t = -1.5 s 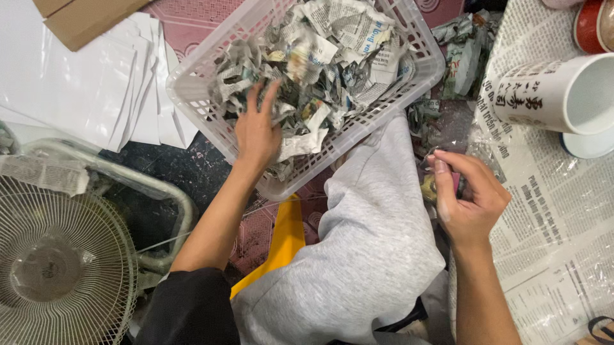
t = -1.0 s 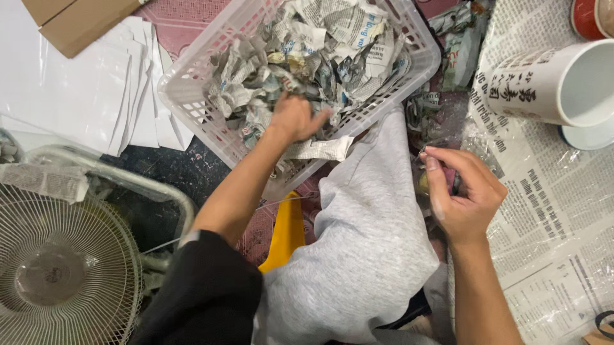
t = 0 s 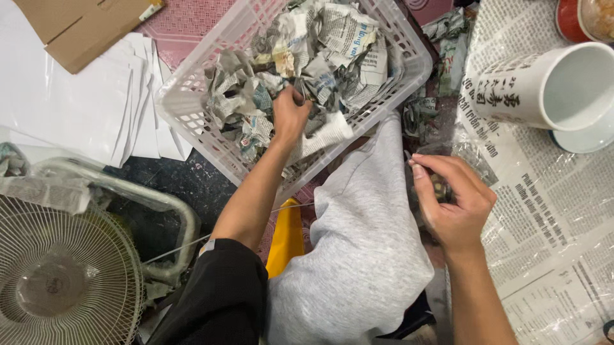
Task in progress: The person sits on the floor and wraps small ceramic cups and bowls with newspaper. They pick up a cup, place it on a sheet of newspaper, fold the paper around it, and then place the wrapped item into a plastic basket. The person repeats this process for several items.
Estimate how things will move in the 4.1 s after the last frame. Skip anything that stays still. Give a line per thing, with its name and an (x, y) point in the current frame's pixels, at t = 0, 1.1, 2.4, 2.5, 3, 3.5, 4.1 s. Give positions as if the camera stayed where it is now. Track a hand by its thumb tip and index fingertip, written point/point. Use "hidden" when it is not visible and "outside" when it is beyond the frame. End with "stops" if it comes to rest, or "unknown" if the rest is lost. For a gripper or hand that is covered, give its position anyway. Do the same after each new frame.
crumpled newspaper scrap with blue lettering: (343, 34) (343, 34) (326, 28) (318, 28) (289, 81) (297, 78) (310, 78)
narrow newspaper sheet marked SAIGON 5/6: hidden hidden hidden hidden (303, 69) (306, 52) (329, 41)
left hand: (310, 100)/(300, 100) (333, 84)/(324, 69) (325, 34)/(311, 34) (317, 43)/(318, 37) (289, 103)/(311, 101) (300, 108)/(310, 106) (302, 97)/(297, 81)
right hand: (418, 166)/(421, 156) (416, 161)/(419, 153) (377, 122)/(377, 102) (364, 91)/(367, 68) (320, 105)/(318, 62) (316, 108)/(321, 79) (346, 100)/(348, 79)

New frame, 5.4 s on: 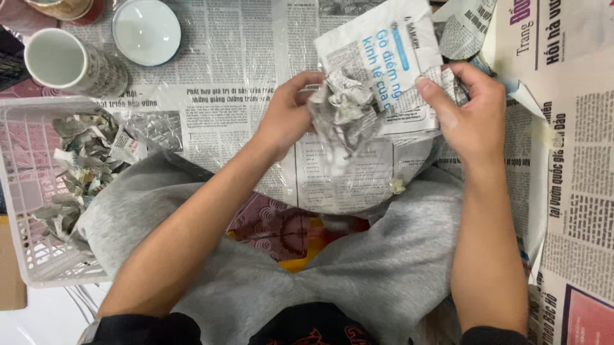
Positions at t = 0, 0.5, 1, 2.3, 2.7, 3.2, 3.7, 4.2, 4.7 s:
crumpled newspaper scrap with blue lettering: (342, 113) (349, 95) (341, 49) (353, 28) stops
narrow newspaper sheet marked SAIGON 5/6: (387, 62) (453, 25) (446, 17) (279, 84) (205, 66) (207, 80) (264, 121) (246, 129) (258, 154)
large newspaper sheet with blue 'g lao' headline: hidden hidden hidden (304, 120) (301, 82) (308, 83) (328, 58) (312, 103) (299, 105)
left hand: (326, 103)/(329, 83) (332, 132)/(335, 75) (326, 91)/(303, 37) (201, 103)/(215, 106) (171, 102)/(124, 72) (165, 108)/(174, 81) (218, 117)/(213, 111) (216, 129)/(153, 69) (291, 215)/(289, 160)
right hand: (422, 84)/(430, 77) (473, 60)/(486, 43) (484, 46)/(486, 35) (335, 84)/(340, 77) (299, 135)/(329, 67) (328, 93)/(330, 83) (426, 41)/(430, 29) (397, 62)/(380, 46) (428, 74)/(417, 61)

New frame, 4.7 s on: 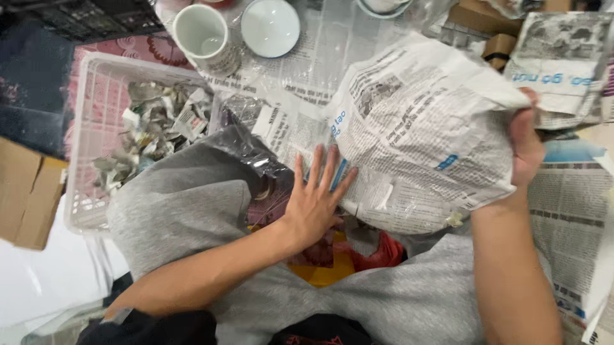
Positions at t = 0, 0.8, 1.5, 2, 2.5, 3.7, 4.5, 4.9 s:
small white ceramic lid with blue rim: (271, 27) (271, 27) (271, 27) (271, 27) (273, 31) (376, 112) (374, 128) (379, 122)
narrow newspaper sheet marked SAIGON 5/6: (312, 153) (326, 184) (336, 190) stops
large newspaper sheet with blue 'g lao' headline: (422, 120) (368, 115) (366, 108) (366, 108) (366, 108) (388, 108) (380, 112) (386, 118)
left hand: (342, 220)/(354, 167) (342, 205)/(350, 179) (362, 181)/(365, 140) (364, 181)/(368, 140) (364, 181)/(367, 139) (320, 94)/(315, 91) (357, 131)/(352, 109) (353, 121)/(358, 112)
right hand: (537, 113)/(526, 98) (438, 98)/(447, 93) (421, 103)/(473, 63) (320, 58)/(321, 55) (307, 44)/(302, 53) (389, 121)/(384, 126) (388, 130)/(380, 127) (412, 110)/(438, 82)

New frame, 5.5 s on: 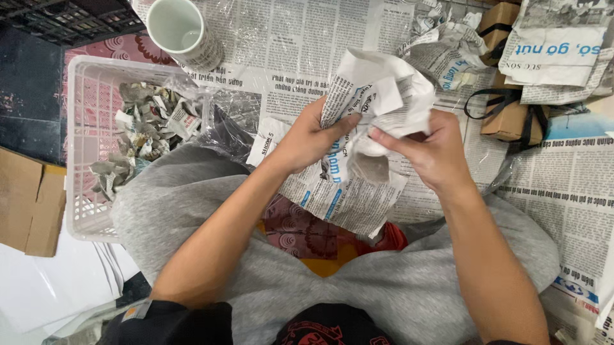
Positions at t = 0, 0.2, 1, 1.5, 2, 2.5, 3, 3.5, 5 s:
small white ceramic lid with blue rim: (368, 125) (365, 127) (374, 147) (376, 135) (368, 139) (396, 116) (369, 137) (368, 133) (347, 147)
large newspaper sheet with blue 'g lao' headline: (376, 110) (370, 108) (376, 144) (377, 143) (367, 141) (396, 130) (373, 141) (371, 134) (350, 149)
left hand: (354, 123)/(360, 108) (349, 131)/(355, 105) (356, 169)/(375, 145) (354, 151)/(360, 116) (342, 136)/(356, 119) (347, 133)/(363, 113) (367, 131)/(377, 111) (368, 141)/(364, 112) (323, 99)/(331, 133)
right hand: (379, 137)/(380, 122) (375, 137)/(371, 120) (366, 153)/(356, 118) (395, 147)/(374, 126) (376, 140)/(363, 127) (409, 122)/(407, 108) (400, 130)/(394, 100) (374, 138)/(388, 97) (379, 160)/(360, 131)

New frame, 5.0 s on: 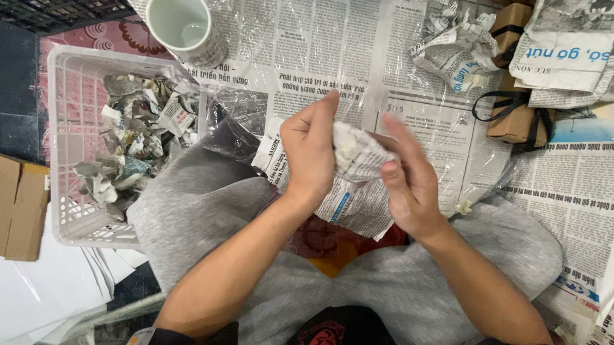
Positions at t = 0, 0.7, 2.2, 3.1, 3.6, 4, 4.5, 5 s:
small white ceramic lid with blue rim: (359, 153) (362, 121) hidden hidden hidden hidden hidden hidden
crumpled newspaper scrap with blue lettering: (457, 54) (457, 54) (457, 54) (454, 59) (453, 62) (439, 114) (416, 111) (384, 146)
narrow newspaper sheet marked SAIGON 5/6: (334, 190) (334, 190) (332, 162) (343, 121) (338, 118) stops
large newspaper sheet with blue 'g lao' headline: (359, 153) (364, 126) hidden hidden hidden hidden hidden hidden
left hand: (330, 98)/(338, 135) (363, 119)/(367, 82) (350, 165)/(338, 135) (334, 122)/(339, 78) (401, 145)/(387, 93) (398, 116)/(406, 75) (374, 134)/(389, 76) (373, 145)/(376, 127)
right hand: (389, 165)/(367, 132) (366, 179)/(378, 144) unknown

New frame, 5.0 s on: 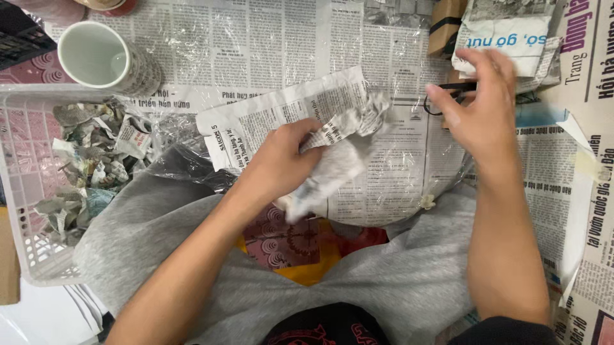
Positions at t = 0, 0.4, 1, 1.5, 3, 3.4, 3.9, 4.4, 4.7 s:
crumpled newspaper scrap with blue lettering: (331, 149) (334, 131) (328, 136) (290, 141) (344, 133) (325, 150) (336, 134) (318, 141) (308, 148)
narrow newspaper sheet marked SAIGON 5/6: (283, 117) (303, 102) (287, 96) stops
newspaper sheet with photo and blue 'số, gỡ nút' headline: (506, 34) (512, 32) (398, 91) (370, 102) (317, 68) (317, 73) (325, 64) (298, 63) (298, 63)
left hand: (321, 149)/(324, 129) (298, 142)/(296, 131) (293, 143)/(310, 100) (328, 104)/(331, 105) (267, 91)/(238, 19) (251, 94)/(260, 26) (297, 117)/(287, 53) (257, 115)/(267, 89) (251, 110)/(260, 100)
right hand: (428, 95)/(453, 59) (446, 88)/(471, 62) (403, 109)/(414, 86) (419, 95)/(417, 86) (349, 146)/(347, 123) (352, 176)/(346, 159) (349, 140)/(357, 117) (356, 138)/(361, 114) (358, 145)/(366, 125)

